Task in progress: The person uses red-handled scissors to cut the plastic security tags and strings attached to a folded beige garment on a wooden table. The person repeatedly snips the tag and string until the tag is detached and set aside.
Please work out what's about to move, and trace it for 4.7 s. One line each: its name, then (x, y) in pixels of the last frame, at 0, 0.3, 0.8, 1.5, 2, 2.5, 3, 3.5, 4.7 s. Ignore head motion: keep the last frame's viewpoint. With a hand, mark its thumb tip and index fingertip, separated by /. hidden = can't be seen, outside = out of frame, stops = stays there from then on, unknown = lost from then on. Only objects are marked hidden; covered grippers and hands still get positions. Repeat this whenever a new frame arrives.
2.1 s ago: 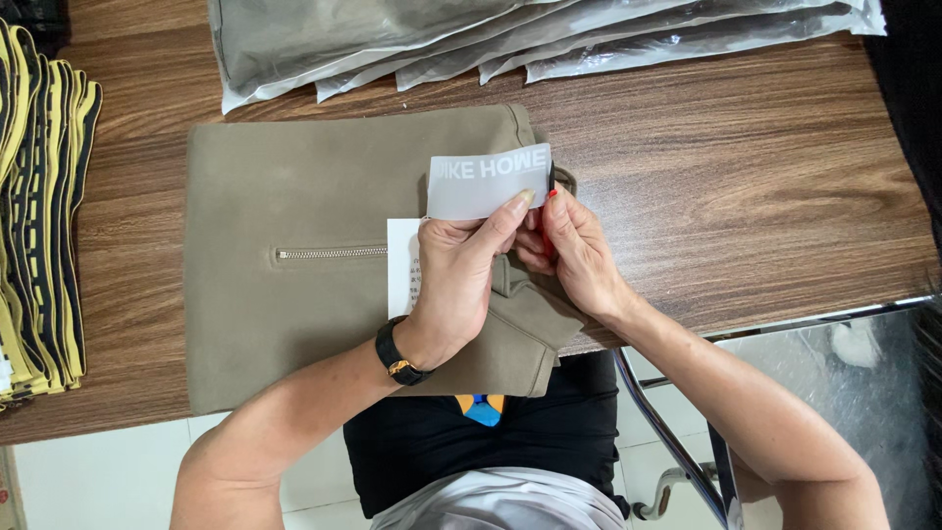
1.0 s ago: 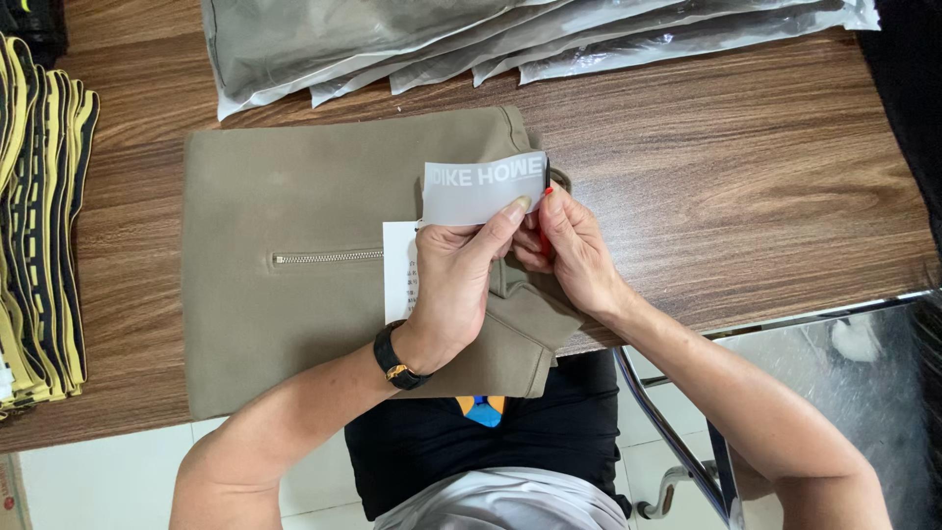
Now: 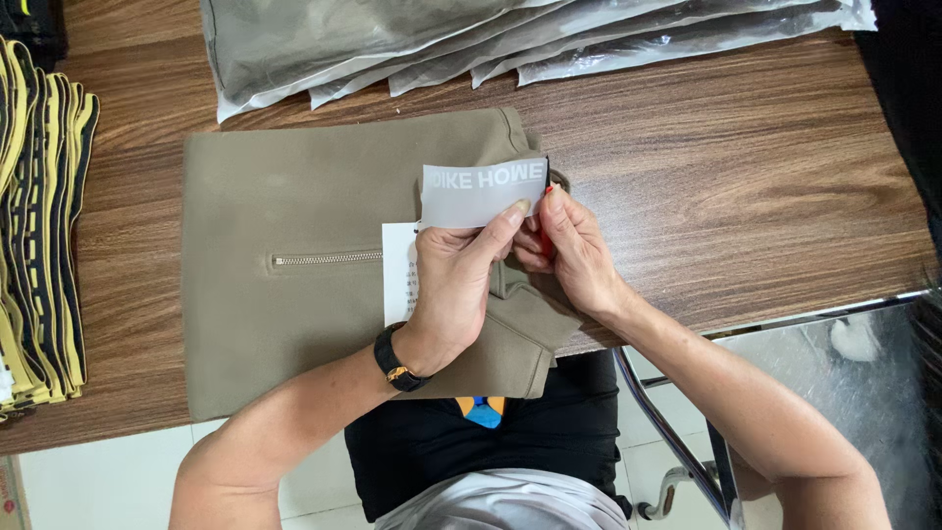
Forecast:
red-handled thread snips: (546, 209) (579, 181) (629, 148) (626, 252) (693, 339) (719, 230) (651, 256) (690, 253) (712, 219)
translucent FANDIKE HOME tag: (483, 193) (474, 183) (452, 155) (453, 160) (518, 187) (591, 269) (598, 291) (602, 276) (627, 231)
white printed paper tag: (400, 272) (400, 272) (400, 272) (400, 272) (374, 269) (458, 240) (491, 243) (501, 241) (513, 234)
left hand: (513, 217)/(526, 213) (500, 204)/(509, 205) (471, 176)/(477, 184) (477, 179)/(483, 166) (525, 217)/(546, 200) (556, 282)/(546, 282) (559, 287)/(544, 277) (559, 269)/(553, 250) (578, 284)/(596, 266)
right hand: (558, 197)/(538, 231) (604, 164)/(569, 200) (612, 164)/(597, 150) (631, 263)/(583, 244) (660, 343)/(622, 355) (690, 238)/(676, 245) (631, 278)/(600, 251) (627, 252)/(632, 244) (654, 217)/(648, 216)

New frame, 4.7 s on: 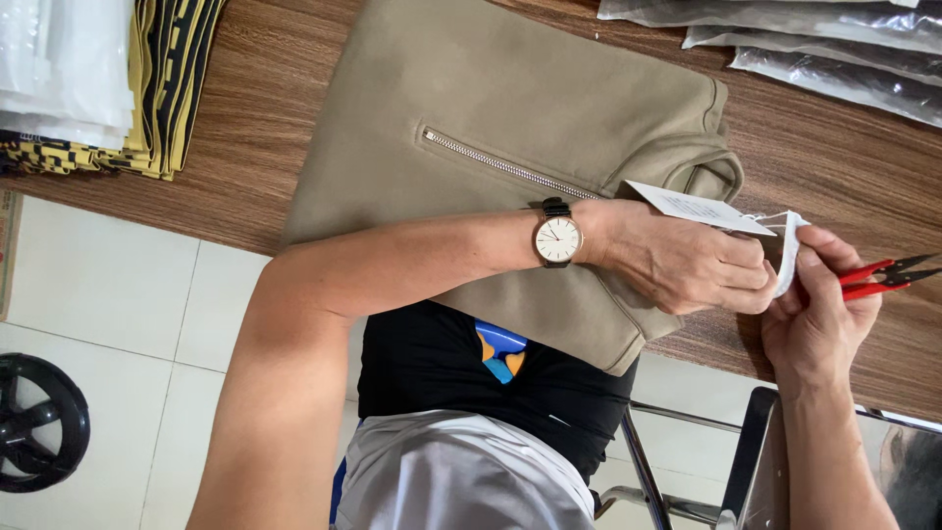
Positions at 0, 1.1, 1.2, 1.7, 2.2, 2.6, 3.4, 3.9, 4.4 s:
red-handled thread snips: (880, 277) (865, 287) (865, 290) (802, 310) (831, 334) (762, 328) (773, 268) (780, 265) (781, 265)
translucent FANDIKE HOME tag: (787, 255) (776, 270) (768, 294) (819, 254) (796, 234) (741, 252) (722, 262) (726, 272) (745, 276)
white printed paper tag: (698, 209) (694, 210) (695, 211) (657, 172) (690, 267) (656, 266) (659, 189) (654, 202) (667, 207)
left hand: (718, 287)/(754, 275) (687, 332)/(760, 295) (674, 339)/(765, 301) (782, 265)/(823, 227) (803, 233)/(797, 228) (811, 226)/(820, 222) (776, 237)/(786, 241) (774, 240)/(777, 250) (798, 247)/(808, 251)
right hand: (808, 253)/(804, 250) (779, 264)/(786, 241) (779, 265)/(785, 241) (736, 286)/(737, 273) (749, 308)/(747, 296) (716, 322)/(698, 307) (810, 262)/(749, 265) stops

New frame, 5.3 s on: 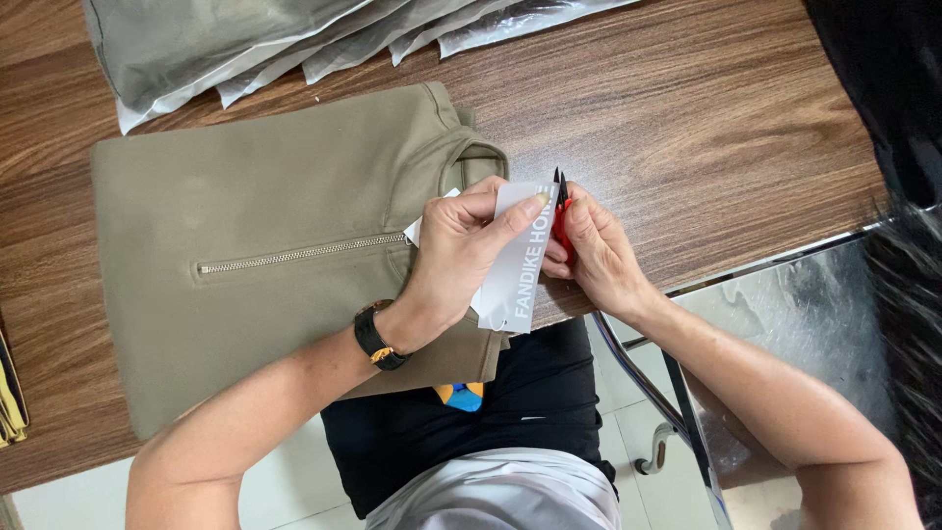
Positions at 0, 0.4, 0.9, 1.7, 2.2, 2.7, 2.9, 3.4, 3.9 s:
white printed paper tag: (417, 231) (415, 231) (416, 231) (455, 291) stops
right hand: (580, 202)/(538, 212) (580, 203)/(538, 215) (581, 202)/(539, 210) (581, 196)/(559, 232) (582, 200)/(555, 233) (589, 191)/(569, 229) stops

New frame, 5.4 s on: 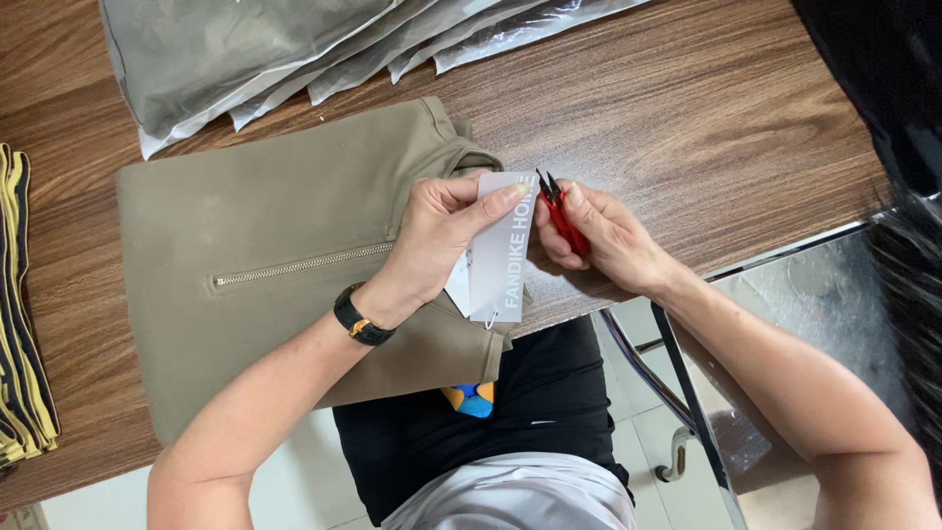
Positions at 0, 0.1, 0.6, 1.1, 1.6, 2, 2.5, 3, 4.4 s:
red-handled thread snips: (559, 212) (568, 203) (600, 176) (596, 182) (613, 200) (595, 208) (631, 421) (531, 210) (524, 201)
translucent FANDIKE HOME tag: (502, 247) (498, 251) (517, 252) (488, 221) (512, 182) (489, 203) (450, 197) stops
white printed paper tag: (459, 283) (454, 285) (442, 274) (446, 200) (501, 127) (493, 127) (460, 132) stops
left hand: (513, 197)/(528, 199) (513, 199)/(530, 198) (530, 263)/(539, 237) (565, 348)/(580, 331) (535, 232)/(537, 202) (527, 223)/(527, 208) (496, 200)/(502, 192) (479, 195)/(477, 179) (480, 198)/(477, 169)
right hand: (578, 186)/(545, 225) (587, 179)/(547, 214) (562, 197)/(563, 201) (564, 208)/(569, 208) (572, 215)/(577, 223) (566, 223)/(573, 236) (601, 414)/(615, 419) (553, 186)/(516, 214) (545, 180)/(511, 218)

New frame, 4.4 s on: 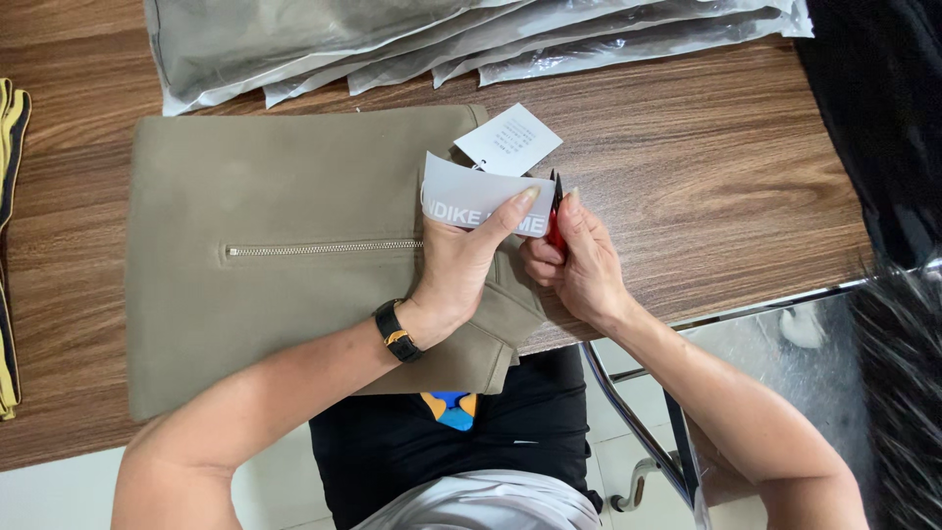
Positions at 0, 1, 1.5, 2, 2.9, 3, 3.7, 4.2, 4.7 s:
red-handled thread snips: (556, 215) (567, 217) stops
translucent FANDIKE HOME tag: (487, 199) (492, 202) (498, 205) stops
white printed paper tag: (508, 143) (517, 158) (525, 158) stops
left hand: (523, 204)/(521, 178) (531, 211)/(523, 178) (538, 214)/(531, 187) stops
right hand: (580, 197)/(542, 230) (581, 198)/(571, 242) (585, 202)/(580, 244) stops

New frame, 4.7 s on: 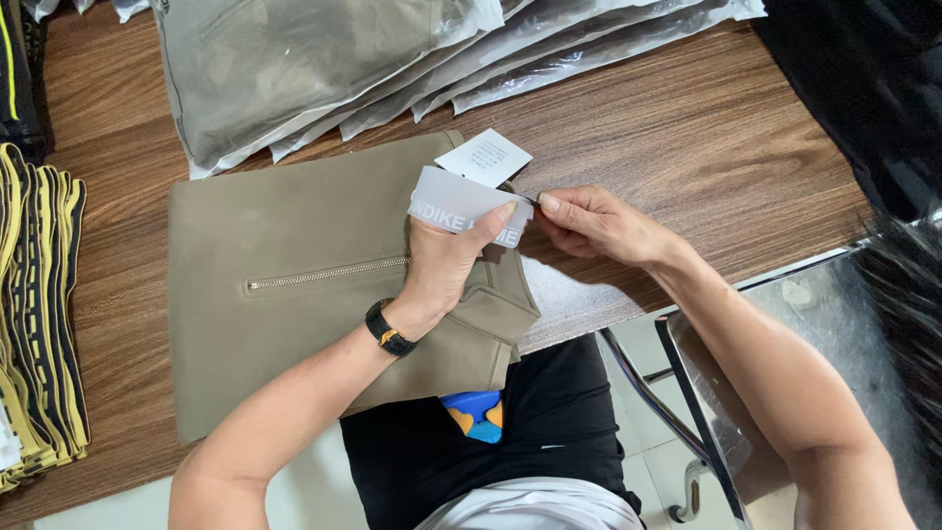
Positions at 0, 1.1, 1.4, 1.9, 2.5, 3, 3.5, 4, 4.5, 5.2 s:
red-handled thread snips: (542, 209) (533, 216) (534, 215) (537, 214) (538, 210) (538, 203) (542, 209) (555, 205) (598, 157) (551, 188)
translucent FANDIKE HOME tag: (471, 208) (466, 205) (466, 205) (468, 207) (466, 200) (466, 200) (468, 202) (469, 202) (491, 182) (501, 203)
white printed paper tag: (484, 158) (481, 155) (479, 153) (478, 153) (480, 153) (482, 155) (480, 155) (481, 157) (483, 144) (483, 138)
left hand: (506, 212)/(495, 187) (501, 201)/(496, 181) (503, 203)/(499, 181) (504, 205)/(497, 184) (502, 200)/(497, 179) (503, 202)/(496, 179) (506, 205)/(496, 177) (507, 206)/(495, 174) (554, 249)/(550, 252) (489, 182)/(483, 155)
right hand: (550, 200)/(563, 237) (545, 200)/(510, 219) (547, 198)/(509, 211) (551, 196)/(517, 219) (552, 191)/(540, 229) (552, 190)/(552, 231) (551, 194)/(565, 235) (565, 178)/(558, 221) (554, 176)/(557, 165) (574, 162)/(536, 187)

